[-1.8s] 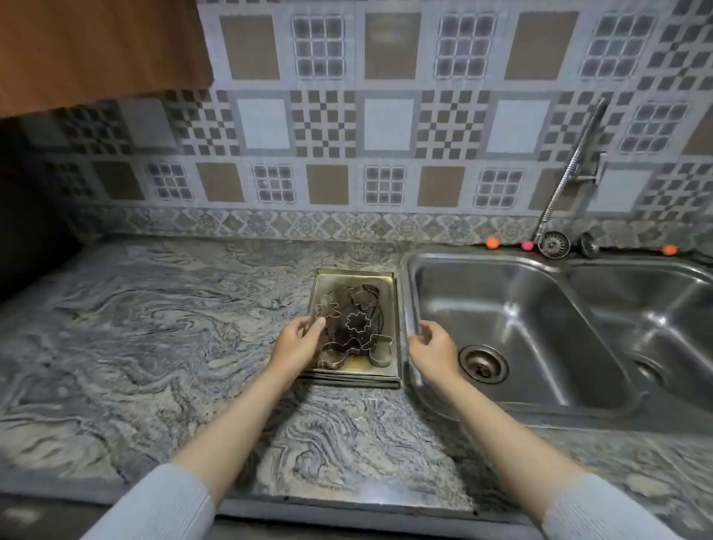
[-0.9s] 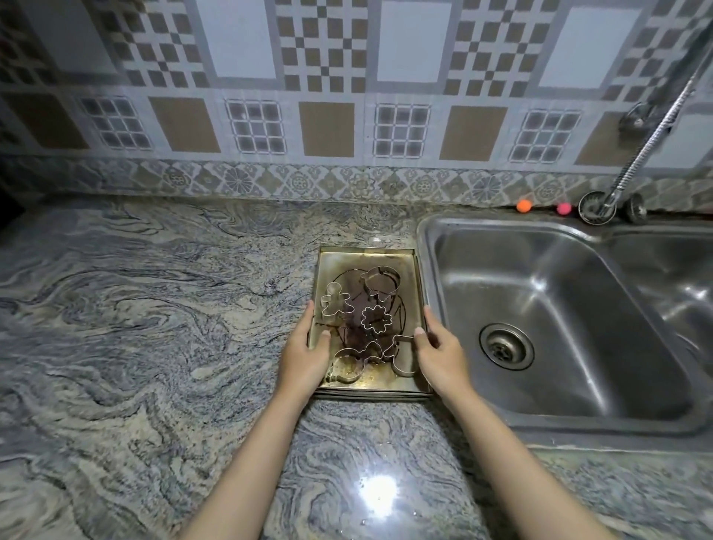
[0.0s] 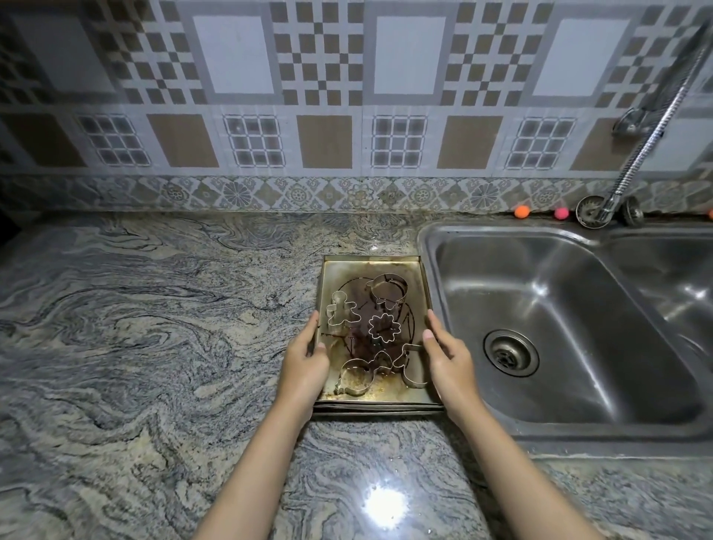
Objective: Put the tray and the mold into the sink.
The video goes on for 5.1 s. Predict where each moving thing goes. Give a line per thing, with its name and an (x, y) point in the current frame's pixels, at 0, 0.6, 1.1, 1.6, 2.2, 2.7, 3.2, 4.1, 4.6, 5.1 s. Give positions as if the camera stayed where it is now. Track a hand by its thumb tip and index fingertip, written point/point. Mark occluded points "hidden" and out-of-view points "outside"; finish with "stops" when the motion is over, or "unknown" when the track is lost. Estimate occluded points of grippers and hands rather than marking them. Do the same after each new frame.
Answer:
stained metal baking tray: (375, 328) (475, 310) outside outside outside (703, 334) stops
bunch of metal cookie molds: (353, 351) (353, 351) (353, 351) (353, 351) (353, 351) (353, 351) (680, 344) outside outside outside
bunch of metal cookie molds: (393, 327) (393, 327) (393, 327) (393, 327) (393, 327) (393, 327) outside outside outside outside
left hand: (324, 343)/(318, 308) (417, 320)/(416, 286) (672, 334)/(674, 297) outside (704, 358)/(675, 325) outside/(680, 316) (695, 350)/(680, 334) outside outside outside
right hand: (423, 331)/(427, 309) (528, 314)/(528, 293) outside outside outside outside outside/(697, 333) outside outside outside

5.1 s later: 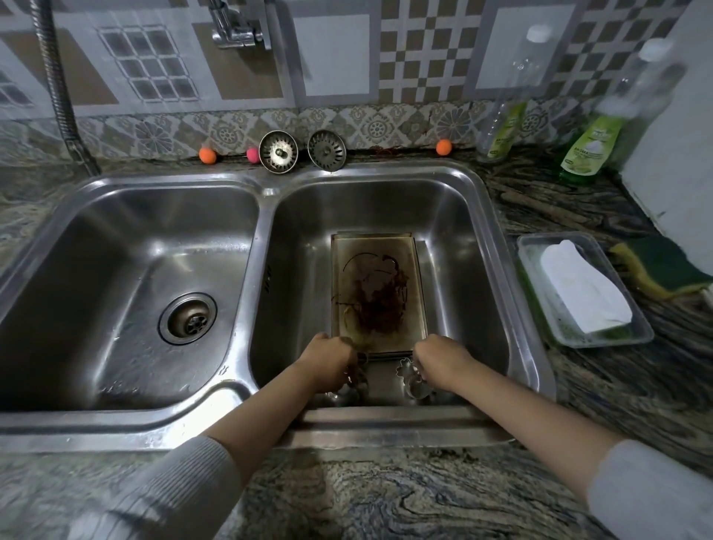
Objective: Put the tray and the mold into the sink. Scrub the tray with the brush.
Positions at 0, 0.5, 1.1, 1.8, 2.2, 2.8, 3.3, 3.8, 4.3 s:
stained metal baking tray: (378, 293) (378, 293) (378, 293) (378, 293) (377, 296) (380, 291) (376, 272) (390, 262) (381, 251)
white scrub brush with green bristles: (584, 287) (584, 287) (584, 287) (584, 287) (584, 287) (560, 283) (549, 230) (407, 201) (363, 219)
left hand: (343, 367)/(351, 366) (349, 365)/(366, 357) (340, 377)/(366, 368) (355, 345)/(361, 337) (348, 319)/(339, 293) (345, 303)/(331, 266) (334, 280)/(326, 243) (336, 264)/(330, 226) (330, 250)/(327, 212)
right hand: (430, 364)/(427, 370) (432, 384)/(424, 387) (423, 379)/(416, 383) (409, 359)/(401, 334) (514, 269)/(518, 248) (562, 263)/(560, 246) (555, 207)/(555, 189) (414, 182)/(414, 163) (374, 202)/(372, 181)

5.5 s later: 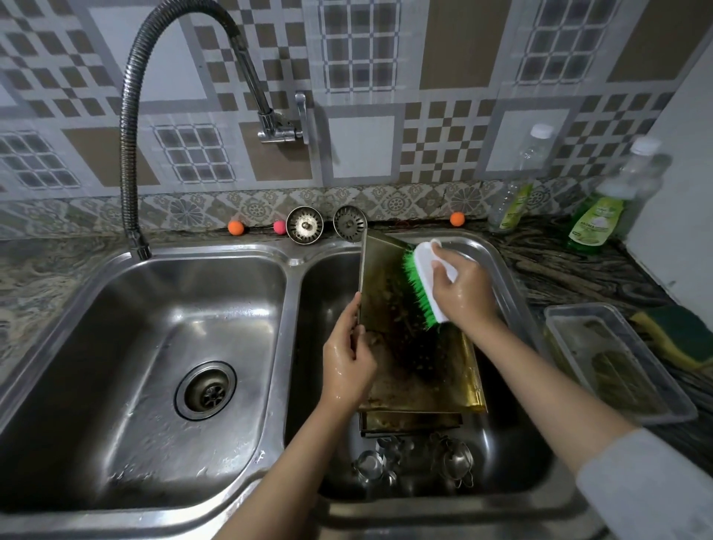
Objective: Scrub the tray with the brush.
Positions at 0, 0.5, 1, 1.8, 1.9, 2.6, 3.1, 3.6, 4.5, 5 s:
stained metal baking tray: (416, 328) (405, 326) (407, 314) (397, 309) (410, 317) (402, 312) (387, 299) (392, 301) (383, 295) (383, 296)
white scrub brush with green bristles: (429, 283) (387, 316) (415, 293) (369, 315) (375, 286) (374, 293) (401, 281) (408, 293) (400, 293) (488, 248)
left hand: (363, 329)/(361, 293) (351, 328)/(350, 288) (345, 315)/(346, 285) (344, 318)/(338, 285) (357, 323)/(352, 289) (357, 319)/(351, 284) (340, 311)/(335, 279) (344, 311)/(341, 277) (336, 306)/(331, 274) (323, 309)/(319, 275)
right hand: (438, 263)/(438, 244) (393, 297)/(385, 270) (417, 271)/(412, 247) (375, 295)/(370, 268) (381, 262)/(378, 240) (382, 271)/(380, 251) (410, 256)/(410, 237) (416, 274)/(418, 252) (408, 276)/(408, 254) (487, 235)/(489, 205)

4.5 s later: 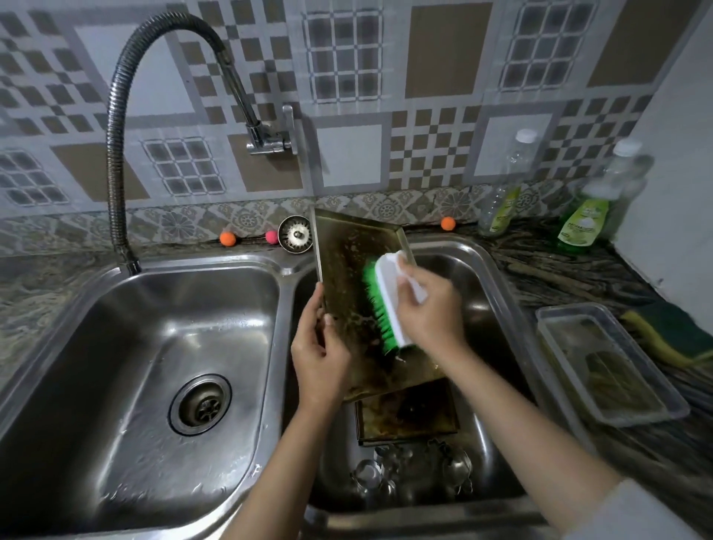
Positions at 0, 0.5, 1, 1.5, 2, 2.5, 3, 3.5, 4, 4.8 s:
stained metal baking tray: (374, 303) (374, 304) (395, 301) (408, 327) (399, 336) (406, 353) (402, 357) (409, 360) (396, 355) (351, 285)
white scrub brush with green bristles: (390, 301) (473, 252) (466, 268) (437, 281) (419, 296) (440, 293) (444, 286) (386, 301) (431, 286) (446, 345)
left hand: (327, 315)/(322, 283) (315, 319)/(310, 285) (323, 319)/(322, 290) (403, 273)/(382, 241) (384, 269)/(378, 258) (359, 286)/(352, 254) (352, 297)/(344, 261) (358, 299)/(346, 264) (346, 300)/(331, 263) (296, 257)/(276, 221)
right hand: (398, 283)/(398, 260) (474, 240)/(475, 210) (445, 293)/(442, 261) (427, 318)/(412, 286) (408, 343)/(398, 303) (426, 300)/(454, 244) (435, 270)/(465, 236) (382, 296)/(409, 243) (424, 271)/(449, 234) (441, 339)/(468, 299)

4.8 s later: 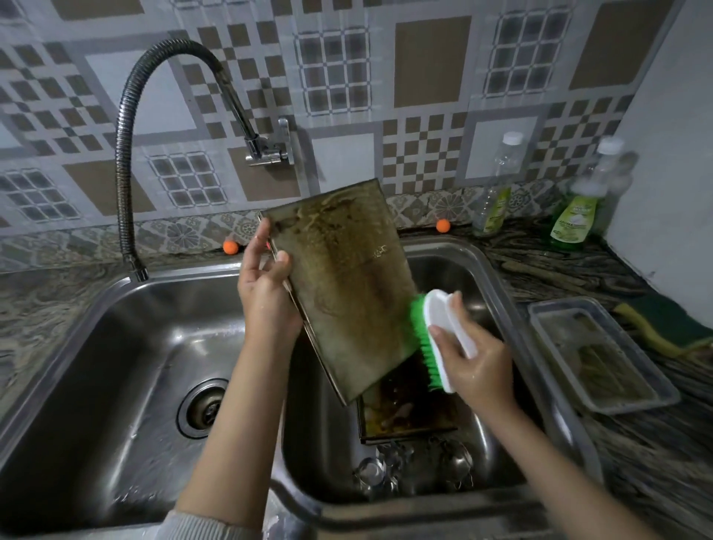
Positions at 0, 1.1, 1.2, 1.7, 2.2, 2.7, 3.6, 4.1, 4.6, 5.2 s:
stained metal baking tray: (346, 285) (405, 362) (407, 358) (401, 352) (356, 310) (358, 309) (395, 352) (405, 353) (403, 354) (382, 384)
white scrub brush with green bristles: (439, 340) (377, 249) (369, 255) (386, 276) (428, 316) (439, 296) (399, 319) (410, 309) (413, 316) (426, 325)
left hand: (293, 260)/(273, 226) (358, 292)/(347, 254) (360, 291)/(345, 254) (354, 297)/(332, 253) (302, 271)/(276, 234) (300, 273)/(281, 237) (355, 284)/(346, 253) (364, 289)/(359, 263) (360, 291)/(355, 266) (370, 306)/(360, 270)
right hand: (434, 334)/(459, 295) (368, 229)/(394, 189) (361, 236)/(386, 192) (380, 260)/(410, 220) (419, 304)/(445, 268) (435, 280)/(461, 249) (379, 345)/(395, 291) (385, 332)/(407, 280) (399, 317)/(416, 273) (426, 309)/(443, 264)

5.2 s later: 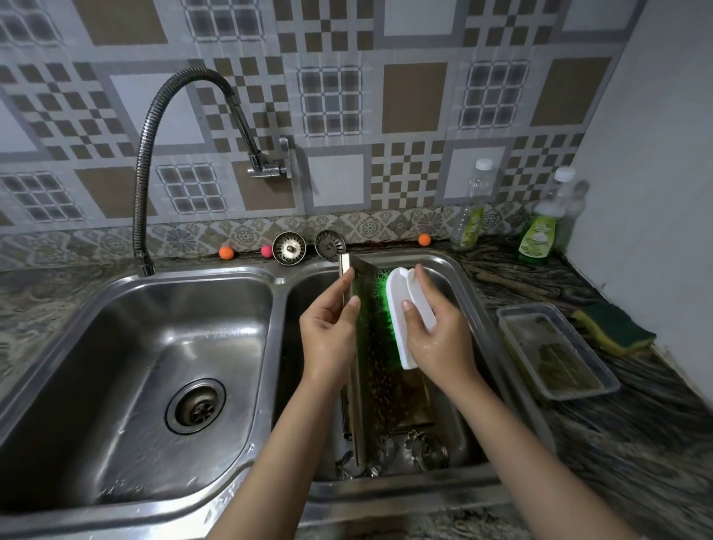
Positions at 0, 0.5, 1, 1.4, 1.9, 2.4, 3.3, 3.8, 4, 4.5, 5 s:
stained metal baking tray: (365, 359) (238, 297) (163, 379) (175, 406) (180, 403) stops
stained metal baking tray: (405, 395) (405, 395) (405, 395) (405, 395) (405, 395) (405, 395) (383, 378) (384, 379) (384, 379) (385, 377) (376, 361)
white scrub brush with green bristles: (404, 316) (362, 323) (316, 345) (332, 351) (335, 359) (388, 355) (438, 375) (442, 384) (444, 385) (443, 382) (481, 326)
left hand: (357, 298)/(350, 266) (274, 294)/(271, 246) (205, 342)/(209, 317) (227, 366)/(226, 348) (235, 378)/(222, 364) (316, 317)/(311, 306) (342, 375)/(342, 371) (344, 364)/(335, 356) (341, 363)/(335, 355) (349, 350)/(346, 338) (337, 338)/(324, 312)
right hand: (405, 302)/(420, 264) (364, 308)/(374, 270) (318, 333)/(324, 303) (333, 336)/(343, 311) (336, 345)/(345, 319) (389, 341)/(400, 314) (439, 361)/(443, 331) (443, 370)/(449, 339) (445, 371)/(451, 340) (445, 368)/(452, 338) (480, 312)/(501, 280)

